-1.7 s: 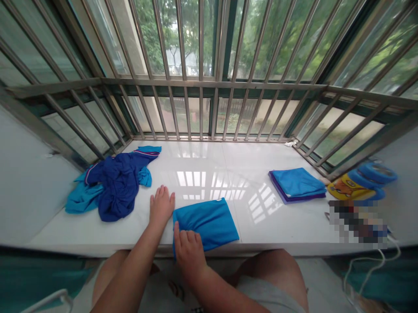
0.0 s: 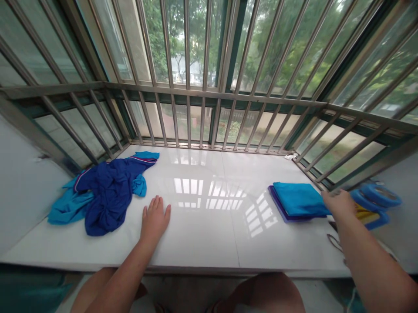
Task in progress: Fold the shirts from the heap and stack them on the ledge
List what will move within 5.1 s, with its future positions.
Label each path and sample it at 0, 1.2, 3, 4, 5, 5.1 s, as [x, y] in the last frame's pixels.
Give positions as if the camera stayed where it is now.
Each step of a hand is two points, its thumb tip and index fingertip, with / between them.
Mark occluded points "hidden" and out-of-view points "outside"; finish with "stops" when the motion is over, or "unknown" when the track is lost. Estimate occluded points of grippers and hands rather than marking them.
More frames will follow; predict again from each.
dark blue polo shirt with striped trim: [111, 193] [177, 235] [256, 282] hidden outside [204, 309]
right hand: [320, 186]/[331, 184] [220, 257]/[221, 233] [282, 218]/[280, 225] [351, 263]/[330, 256] [339, 286]/[325, 282] [328, 248]/[318, 245]

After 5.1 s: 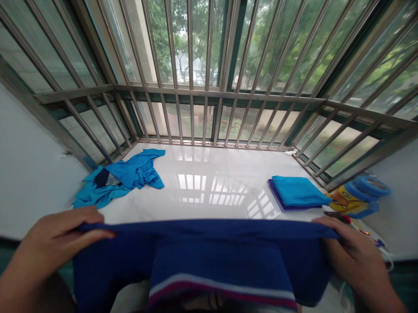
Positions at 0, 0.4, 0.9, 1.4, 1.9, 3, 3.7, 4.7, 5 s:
dark blue polo shirt with striped trim: [209, 265] [210, 220] [208, 212] [207, 215] [201, 214] [195, 213] [201, 214] stops
left hand: [113, 214]/[111, 212] [179, 155]/[176, 145] [193, 202]/[190, 189] [192, 200]/[189, 190] [240, 181]/[245, 177] [240, 180]/[241, 174] [157, 191]/[148, 198] [165, 209]/[173, 203] [160, 205]/[167, 198]
right hand: [312, 226]/[305, 225] [251, 155]/[254, 149] [226, 208]/[231, 196] [256, 188]/[262, 188] [268, 182]/[269, 185] [247, 208]/[246, 198] [248, 206]/[251, 198] [180, 179]/[185, 176] [174, 172]/[177, 169]

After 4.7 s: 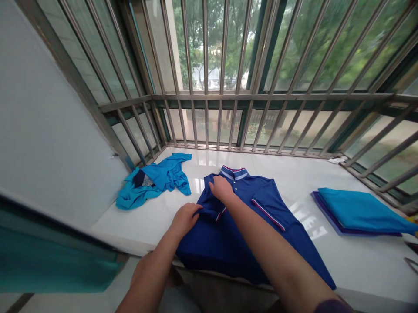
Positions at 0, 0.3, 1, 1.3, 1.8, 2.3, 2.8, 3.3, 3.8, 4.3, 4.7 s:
dark blue polo shirt with striped trim: [238, 230] [235, 227] [232, 224] [239, 229] [239, 226] [240, 224] [241, 231] [241, 231] [241, 230] [241, 220] [241, 228]
left hand: [195, 215]/[203, 209] [190, 210]/[197, 204] [185, 206]/[187, 210] [213, 204]/[214, 196] [215, 185]/[213, 185] [220, 178]/[223, 177] [203, 181]/[210, 176] [203, 182]/[202, 179] [206, 180]/[200, 179] [202, 163]/[198, 163] [189, 197]/[193, 197]
right hand: [210, 184]/[214, 182] [201, 177]/[205, 173] [205, 185]/[205, 178] [221, 196]/[225, 186] [248, 179]/[251, 176] [253, 179]/[251, 176] [274, 187]/[266, 183] [271, 187]/[268, 181] [269, 189]/[271, 187] [278, 172]/[279, 171] [302, 214]/[291, 210]

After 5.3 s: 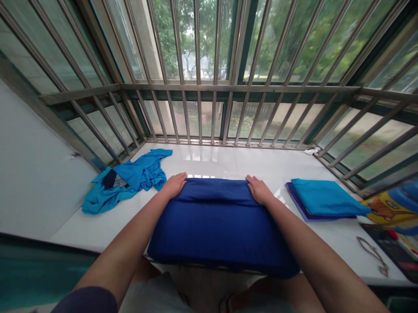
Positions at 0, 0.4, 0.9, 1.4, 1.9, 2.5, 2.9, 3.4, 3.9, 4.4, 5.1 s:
dark blue polo shirt with striped trim: [221, 222] [220, 223] [221, 219] [221, 228] [220, 226] [224, 226] [223, 206] [226, 215] [222, 215] [222, 215] [224, 219]
left hand: [186, 181]/[187, 176] [181, 185]/[182, 182] [174, 170]/[175, 170] [165, 219]/[171, 213] [193, 195]/[191, 187] [186, 197]/[183, 196] [184, 181]/[183, 179] [173, 221]/[179, 214] [191, 202]/[187, 192] [170, 230]/[160, 213] [161, 235]/[157, 237]
right hand: [248, 184]/[244, 178] [252, 188]/[251, 184] [261, 175]/[259, 172] [279, 229]/[267, 219] [244, 202]/[245, 192] [261, 202]/[262, 200] [267, 186]/[266, 184] [289, 226]/[275, 216] [255, 200]/[255, 191] [279, 232]/[289, 219] [295, 231]/[298, 240]

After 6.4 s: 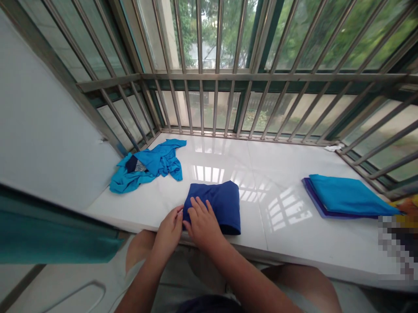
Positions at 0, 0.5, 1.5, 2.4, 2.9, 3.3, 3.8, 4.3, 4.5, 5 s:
dark blue polo shirt with striped trim: [214, 207] [218, 207] [215, 209] [366, 179] [359, 190] [354, 197] stops
bright blue T-shirt with white print: [161, 161] [161, 161] [161, 161] [161, 161] [161, 161] [161, 161] [161, 161] [167, 157] [189, 164] [249, 221]
left hand: [181, 211]/[185, 205] [213, 203]/[213, 190] [193, 206]/[193, 201] [206, 218]/[207, 215] [206, 218]/[207, 215] [205, 218]/[207, 215] [186, 188]/[184, 181] [173, 163]/[171, 165] [209, 189]/[209, 191] [231, 254]/[229, 253]
right hand: [187, 219]/[188, 208] [222, 217]/[224, 199] [228, 198]/[237, 187] [372, 164]/[373, 165] unknown

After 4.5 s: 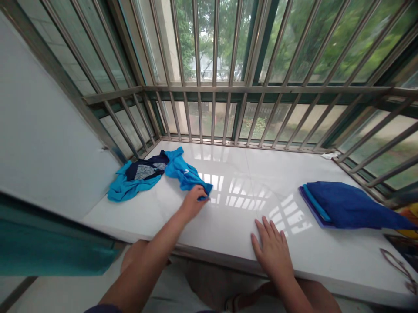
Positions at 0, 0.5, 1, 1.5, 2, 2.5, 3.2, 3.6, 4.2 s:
bright blue T-shirt with white print: [186, 173] [246, 231] [227, 233] [236, 230] [232, 226] [223, 251] [224, 249] [225, 265] [240, 219]
left hand: [206, 198]/[206, 200] [227, 267]/[225, 266] [197, 214]/[198, 214] [212, 212]/[211, 213] [233, 241]/[234, 237] [215, 255]/[216, 255] [153, 211]/[154, 208] [149, 223]/[138, 227] [216, 196]/[215, 186]
right hand: [254, 236]/[256, 221] [255, 255]/[250, 237] [243, 210]/[244, 215] [270, 206]/[269, 205] [232, 265]/[225, 250] [226, 234]/[215, 214] [296, 248]/[299, 252] [318, 271]/[321, 276] [242, 202]/[248, 192]

